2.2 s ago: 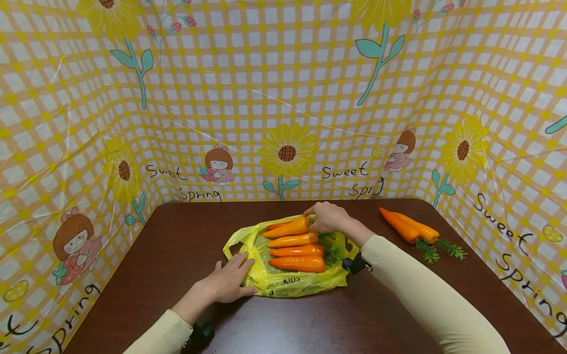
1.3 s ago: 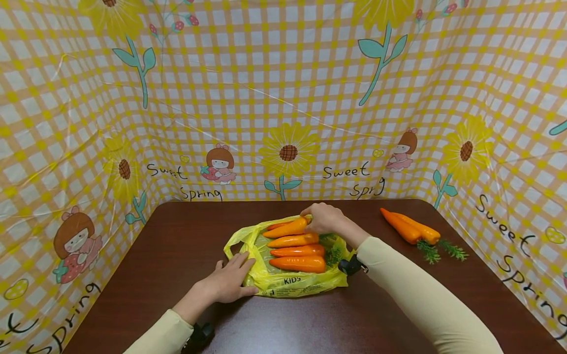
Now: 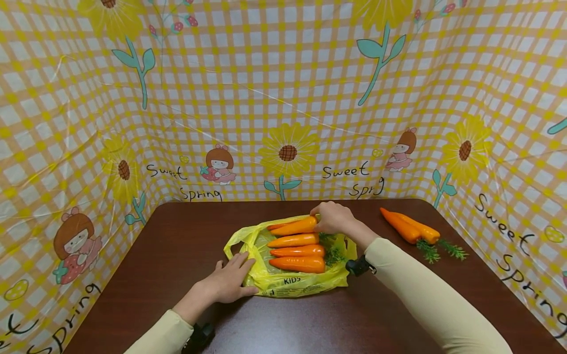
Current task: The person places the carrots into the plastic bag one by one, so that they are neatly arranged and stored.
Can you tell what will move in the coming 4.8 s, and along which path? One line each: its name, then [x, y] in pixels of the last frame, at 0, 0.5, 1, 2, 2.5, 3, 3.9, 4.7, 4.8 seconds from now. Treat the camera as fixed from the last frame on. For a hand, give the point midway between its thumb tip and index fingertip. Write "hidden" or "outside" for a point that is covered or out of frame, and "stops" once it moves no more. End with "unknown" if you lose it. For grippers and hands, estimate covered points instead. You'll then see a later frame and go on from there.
right hand: [326, 222] [327, 221] [326, 221] [327, 219] [338, 213] [354, 210] [385, 209] [404, 215] [405, 215]

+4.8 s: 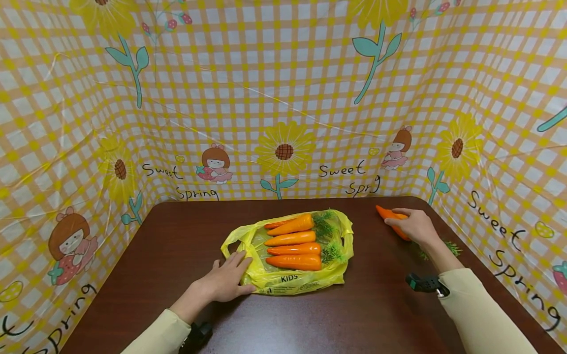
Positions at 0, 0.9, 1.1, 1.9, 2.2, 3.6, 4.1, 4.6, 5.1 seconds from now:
deep orange carrot: [393, 221] [393, 221] [393, 221] [397, 223] [398, 223] [390, 221] [380, 213] [369, 208] [357, 204]
right hand: [400, 213] [417, 224] [418, 225] [424, 232] [424, 232] [416, 232] [406, 224] [396, 213] [387, 208]

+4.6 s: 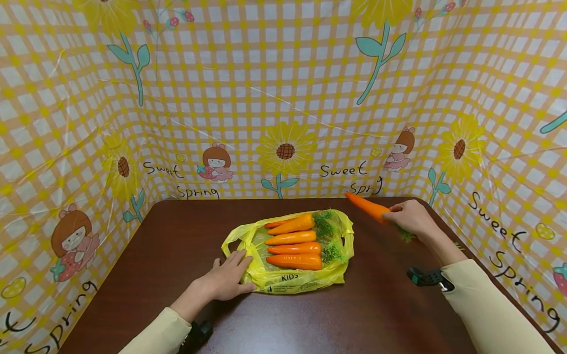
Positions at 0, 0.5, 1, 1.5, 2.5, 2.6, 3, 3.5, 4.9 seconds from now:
deep orange carrot: [370, 208] [359, 204] [348, 204] [336, 205] [316, 215] [314, 216] [306, 222] [299, 229] [296, 236]
right hand: [397, 214] [388, 209] [378, 207] [365, 207] [344, 214] [343, 214] [336, 219] [330, 225] [327, 229]

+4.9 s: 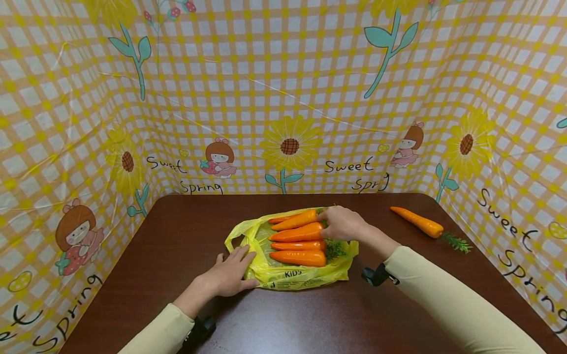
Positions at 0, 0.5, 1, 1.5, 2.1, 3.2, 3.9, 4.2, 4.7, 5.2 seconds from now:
right hand: [331, 225] [333, 223] [343, 216] [358, 208] [379, 201] [406, 199] [414, 202] [419, 205] [432, 211] [438, 219]

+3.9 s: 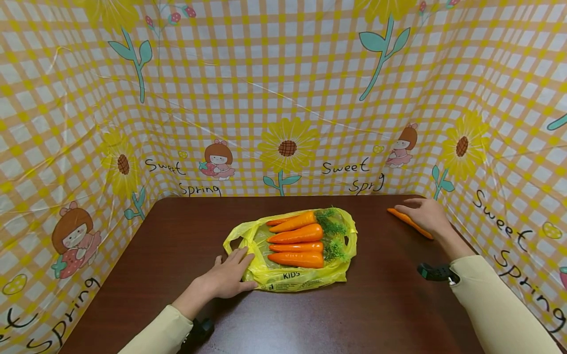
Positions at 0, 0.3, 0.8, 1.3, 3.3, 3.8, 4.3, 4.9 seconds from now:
light orange carrot: [412, 223] [412, 223] [412, 223] [412, 223] [418, 226] [418, 226] [414, 224] [403, 217]
right hand: [411, 203] [416, 206] [428, 212] [434, 220] [441, 236] [439, 236] [437, 232] [426, 222]

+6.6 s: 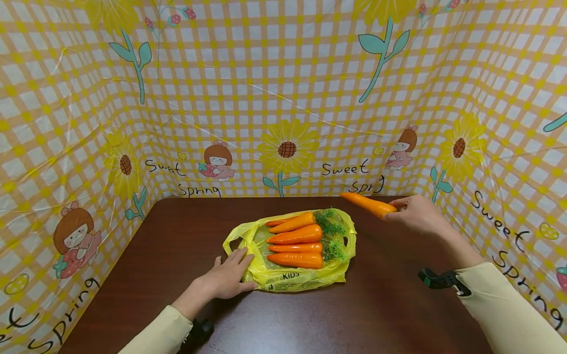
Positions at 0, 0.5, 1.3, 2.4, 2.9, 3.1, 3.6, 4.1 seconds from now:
light orange carrot: [371, 206] [363, 206] [345, 214] [318, 233] [307, 240] [305, 242] [300, 246] [299, 247]
right hand: [398, 211] [389, 211] [374, 217] [350, 233] [339, 238] [336, 239] [331, 242] [330, 243]

